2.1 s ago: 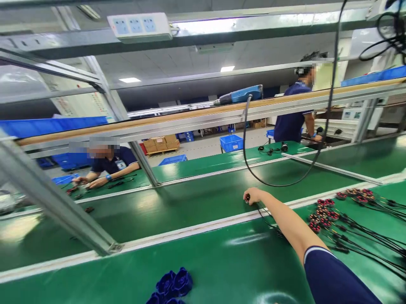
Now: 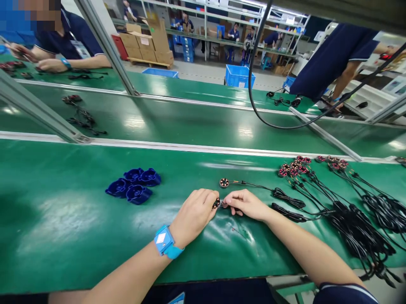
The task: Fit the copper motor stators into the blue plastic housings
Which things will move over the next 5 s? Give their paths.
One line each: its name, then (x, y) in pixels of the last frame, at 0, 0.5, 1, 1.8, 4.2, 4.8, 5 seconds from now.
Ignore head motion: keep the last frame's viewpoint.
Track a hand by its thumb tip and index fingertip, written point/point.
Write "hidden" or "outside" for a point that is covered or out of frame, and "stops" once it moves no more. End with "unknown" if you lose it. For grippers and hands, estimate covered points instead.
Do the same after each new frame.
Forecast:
copper stator with black cable: (216, 203) (220, 204) (215, 193) stops
copper stator with black cable: (224, 182) (224, 182) (225, 183) (218, 189) (212, 179) stops
red and copper stator with black cable: hidden hidden hidden hidden (297, 167) (265, 183) (252, 190)
blue plastic housing: (150, 177) (150, 177) (150, 177) (150, 177) (184, 203) (205, 210) (207, 211)
left hand: (215, 203)/(217, 200) (221, 208)/(221, 203) (223, 190)/(225, 182) (219, 194)/(220, 185) (184, 202)/(194, 196) (208, 223)/(205, 204) (204, 227)/(212, 198)
right hand: (224, 201)/(224, 207) (227, 195)/(228, 201) (239, 175)/(234, 174) (226, 183)/(225, 186) (296, 164)/(296, 163) unknown

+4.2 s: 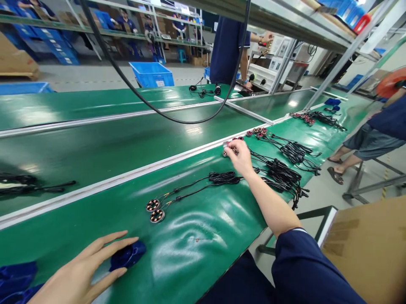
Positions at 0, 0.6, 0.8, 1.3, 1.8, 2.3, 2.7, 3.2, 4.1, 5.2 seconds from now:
red and copper stator with black cable: (230, 150) (208, 179) (197, 193) (160, 242) (164, 242) (164, 241) (159, 244) (164, 242) (162, 237) (155, 236)
blue plastic housing: (128, 254) (152, 248) (153, 248) (162, 245) (163, 244) (164, 242) (162, 244) (166, 244) (162, 239) (156, 239)
left hand: (119, 258)/(133, 241) (161, 260)/(149, 241) (156, 268)/(155, 229) (168, 260)/(161, 234) (170, 258)/(161, 235) (171, 256)/(159, 236) (171, 256)/(156, 237) (169, 253)/(169, 245) (168, 246)/(157, 239) (163, 245)/(153, 236)

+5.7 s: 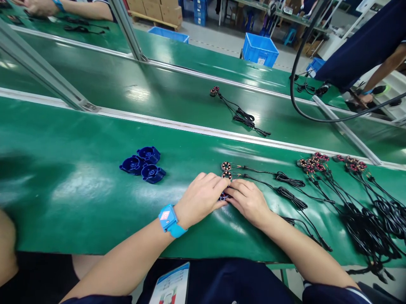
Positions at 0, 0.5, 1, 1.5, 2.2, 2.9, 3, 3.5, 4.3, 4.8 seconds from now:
blue plastic housing: (223, 197) (224, 188) (223, 186) (220, 191) stops
red and copper stator with black cable: (216, 89) (216, 89) (216, 89) (216, 89) (247, 84) (279, 114) (279, 115) (275, 119) (227, 149) (227, 149)
copper stator with black cable: (213, 93) (213, 93) (213, 93) (213, 93) (244, 88) (273, 119) (274, 119) (272, 123) (231, 158) (231, 158)
left hand: (225, 202)/(226, 187) (224, 200)/(236, 185) (225, 200)/(238, 184) (199, 162)/(199, 152) (199, 169)/(200, 158) (200, 170)/(200, 159) (201, 170)/(201, 159) (201, 170)/(201, 157) (207, 167)/(208, 157) (223, 152)/(224, 150)
right hand: (227, 198)/(224, 190) (230, 198)/(233, 188) (232, 201)/(237, 190) (268, 132)/(273, 120) (276, 124)/(278, 120) (296, 170)/(300, 168) (296, 165)/(300, 163) (265, 122)/(270, 118) (240, 153)/(235, 142) (252, 147)/(249, 145)

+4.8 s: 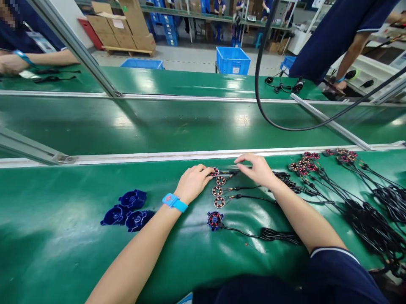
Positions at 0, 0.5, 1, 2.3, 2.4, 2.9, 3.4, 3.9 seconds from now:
red and copper stator with black cable: (214, 171) (214, 164) (214, 164) (214, 164) (214, 163) (212, 165) (217, 168) (215, 171)
left hand: (212, 175)/(213, 171) (217, 182)/(219, 181) (219, 183)/(217, 180) (217, 176)/(215, 176) (215, 171)/(214, 164) (213, 169)/(216, 157) (219, 173)/(220, 161) (219, 179)/(214, 175)
right hand: (239, 165)/(236, 163) (274, 172)/(274, 170) (251, 169)/(248, 170) (232, 167)/(227, 168) (234, 163)/(229, 162) (225, 169)/(218, 162) (225, 163)/(224, 166) (230, 157)/(225, 156)

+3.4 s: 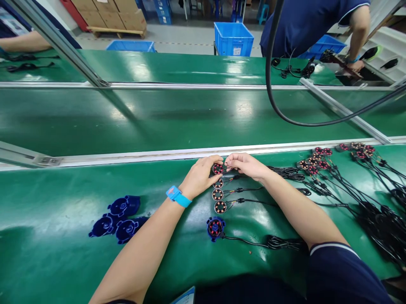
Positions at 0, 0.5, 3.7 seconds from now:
red and copper stator with black cable: (218, 169) (216, 173) (214, 184)
blue plastic housing: (129, 230) (129, 230) (203, 230)
left hand: (219, 174)/(221, 161) (220, 181)/(215, 177) (204, 251)/(204, 225)
right hand: (226, 163)/(226, 166) (232, 156)/(226, 155) (325, 271)/(336, 251)

